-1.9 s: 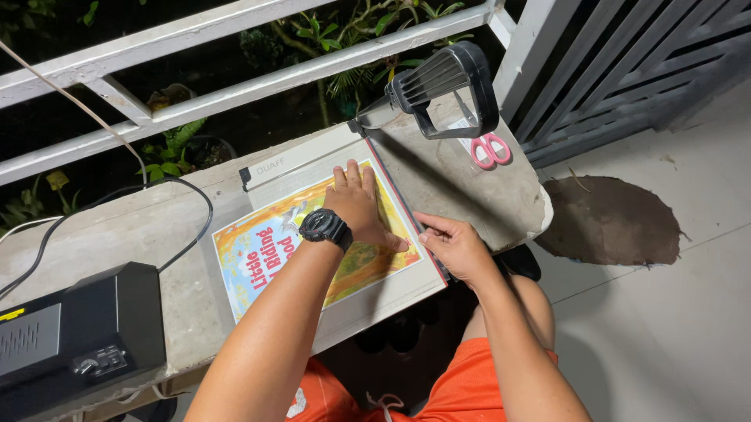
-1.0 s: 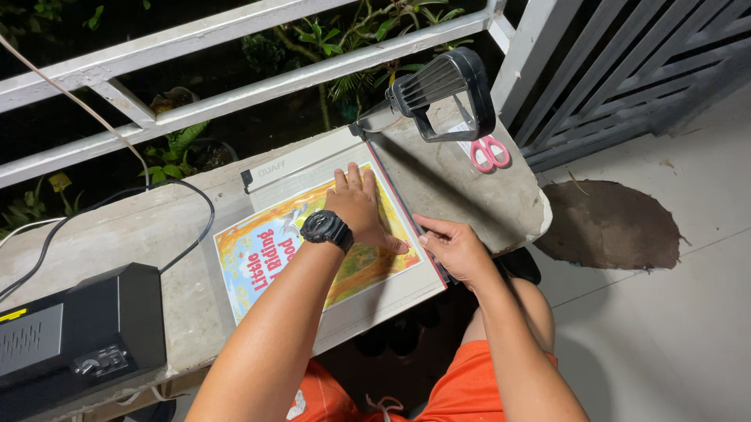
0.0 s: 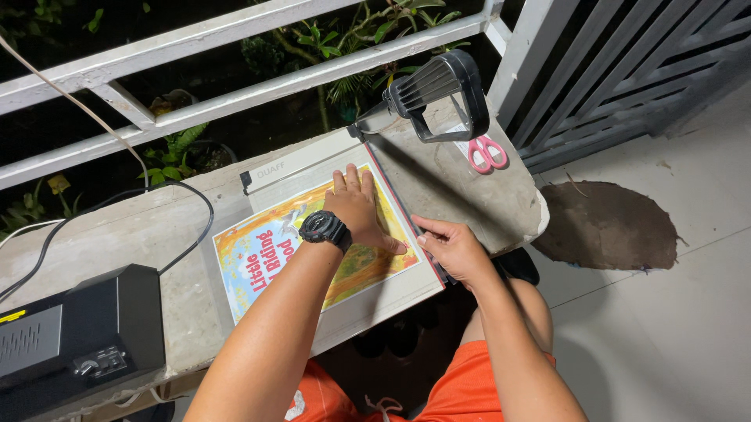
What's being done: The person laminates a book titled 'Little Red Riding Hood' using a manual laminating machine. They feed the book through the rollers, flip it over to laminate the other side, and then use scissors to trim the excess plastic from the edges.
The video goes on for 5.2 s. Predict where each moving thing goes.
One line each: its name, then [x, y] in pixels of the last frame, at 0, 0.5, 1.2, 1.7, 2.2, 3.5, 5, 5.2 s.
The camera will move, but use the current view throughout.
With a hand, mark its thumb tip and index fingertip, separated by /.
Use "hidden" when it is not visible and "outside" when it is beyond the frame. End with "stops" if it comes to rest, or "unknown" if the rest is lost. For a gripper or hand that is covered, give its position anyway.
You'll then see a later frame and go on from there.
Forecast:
left hand: [406, 255]/[366, 171] [391, 250]/[369, 171] [406, 254]/[378, 199] [406, 254]/[374, 189] [405, 258]/[377, 189] [404, 259]/[369, 187] stops
right hand: [418, 241]/[415, 218] [416, 254]/[391, 238] [409, 248]/[398, 255] [410, 248]/[396, 247] [421, 238]/[418, 218] stops

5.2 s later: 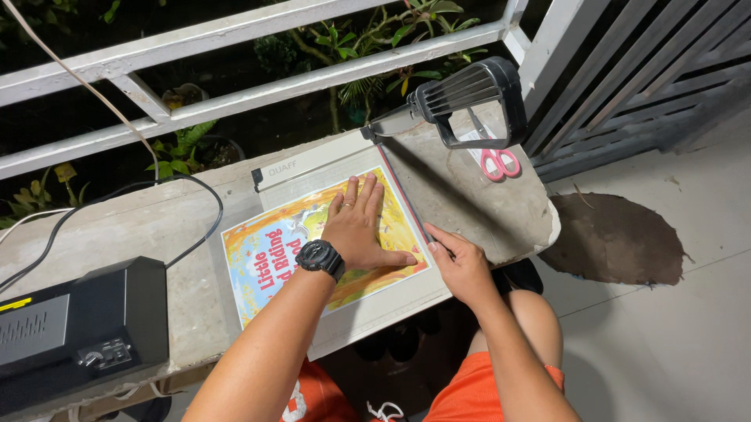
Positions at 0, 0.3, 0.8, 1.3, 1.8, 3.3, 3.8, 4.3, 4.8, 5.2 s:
laminated Little Red Riding Hood cover sheet: [325, 249] [325, 248] [323, 248] [321, 251] [320, 251] [321, 249] [321, 250] [321, 250] [320, 251] [312, 282]
paper cutter blade arm with black handle: [428, 103] [428, 103] [428, 103] [449, 199] [449, 239] [447, 263] [448, 268] [456, 259] [442, 152] [444, 154]
left hand: [416, 261]/[379, 186] [417, 261]/[379, 186] [414, 262]/[379, 183] [414, 262]/[379, 182] [413, 261]/[379, 180] [415, 261]/[379, 181] [416, 261]/[379, 181] [414, 261]/[378, 182] [416, 261]/[378, 184] [369, 265]/[341, 214]
right hand: [433, 244]/[425, 224] [432, 244]/[425, 224] [595, 156]/[558, 63] [479, 239]/[477, 205] [476, 309]/[482, 267] [469, 322]/[477, 287] [467, 327]/[477, 296] [485, 322]/[489, 292] [533, 232]/[558, 200] [425, 274]/[438, 249]

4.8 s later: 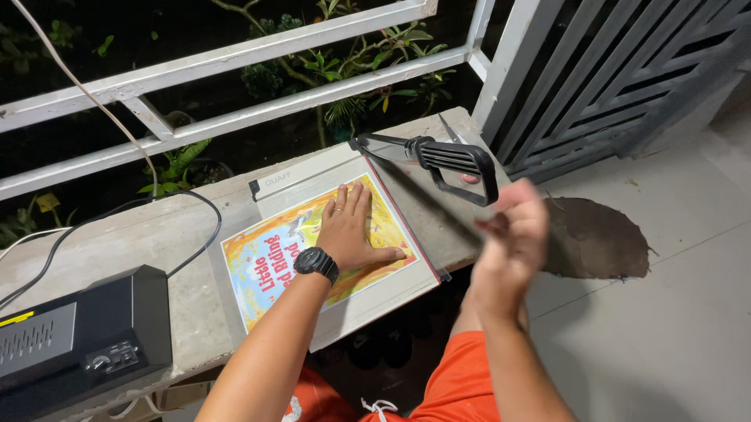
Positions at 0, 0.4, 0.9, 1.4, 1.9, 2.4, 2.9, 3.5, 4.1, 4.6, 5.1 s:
laminated Little Red Riding Hood cover sheet: [317, 253] [310, 283] [338, 292] [312, 287] [330, 283] [331, 283] [329, 279] [330, 280] [351, 303] [340, 287] [356, 280]
left hand: [406, 256]/[368, 191] [363, 262]/[335, 218] [229, 361]/[228, 348] [206, 322]/[195, 301] [233, 238]/[236, 216] [300, 283]/[301, 260] [327, 322]/[329, 295] [325, 322]/[329, 297] [338, 325]/[342, 302] [338, 266]/[319, 236] [372, 239]/[340, 212]
right hand: [503, 214]/[521, 186] [414, 272]/[425, 248] [453, 283]/[445, 278] [430, 331]/[430, 313] [420, 331]/[418, 325] [411, 336]/[412, 336] [416, 339]/[407, 331] [416, 337]/[412, 338] [446, 251]/[438, 232] [389, 216]/[383, 201] [400, 224]/[390, 206]

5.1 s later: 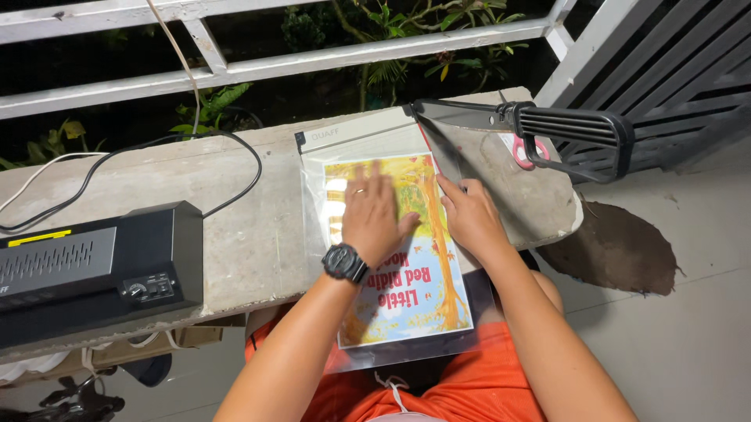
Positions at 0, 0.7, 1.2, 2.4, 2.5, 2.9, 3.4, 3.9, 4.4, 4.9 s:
laminated Little Red Riding Hood cover sheet: [393, 250] [402, 232] [399, 228] stops
left hand: [421, 210]/[388, 178] [435, 180]/[415, 148] [430, 177]/[412, 144] stops
right hand: [446, 200]/[437, 180] [437, 170]/[428, 150] [436, 165]/[428, 147] [439, 166]/[437, 150] [440, 166]/[438, 150] [440, 164]/[438, 149] [440, 164]/[438, 148] [446, 166]/[440, 152] stops

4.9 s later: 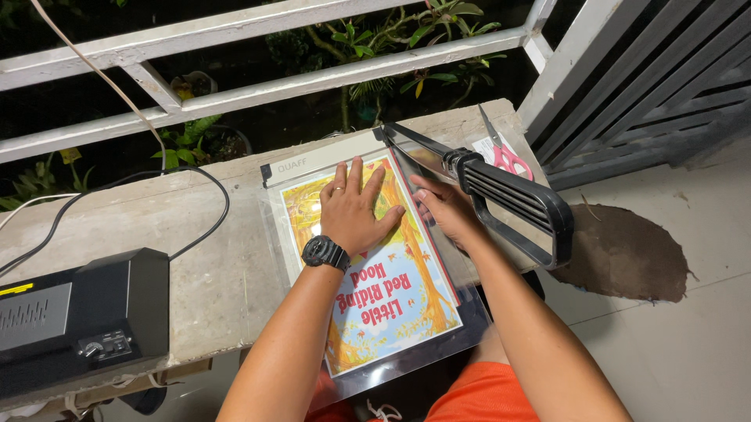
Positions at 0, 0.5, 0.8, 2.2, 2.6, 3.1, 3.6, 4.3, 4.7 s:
right hand: [422, 191]/[416, 176] [423, 192]/[416, 176] [422, 191]/[417, 175] [422, 192]/[417, 176] [423, 191]/[416, 173] [423, 193]/[417, 175] [416, 200]/[418, 176] [408, 209]/[416, 180] [408, 209]/[415, 180]

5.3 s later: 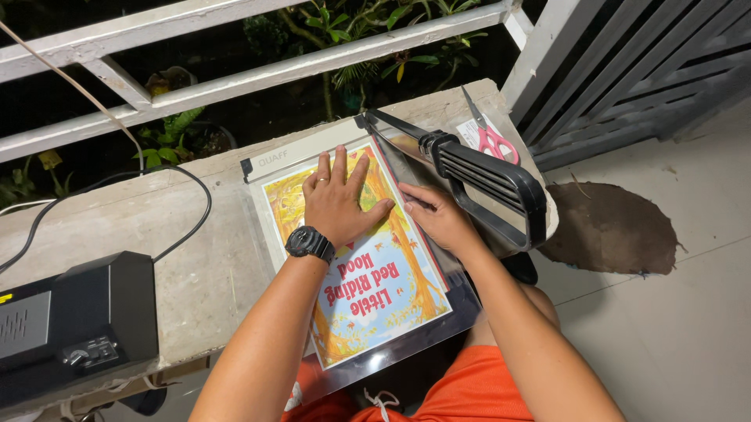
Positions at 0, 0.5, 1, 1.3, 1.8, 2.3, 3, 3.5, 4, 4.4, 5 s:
right hand: [402, 209]/[398, 186] [406, 207]/[406, 180] [408, 210]/[404, 182] [416, 234]/[417, 196] [422, 245]/[429, 202] [441, 284]/[451, 240] [454, 263]/[443, 250] [458, 264]/[460, 263] [480, 137]/[480, 128] [445, 193]/[454, 160] [440, 271]/[444, 240]

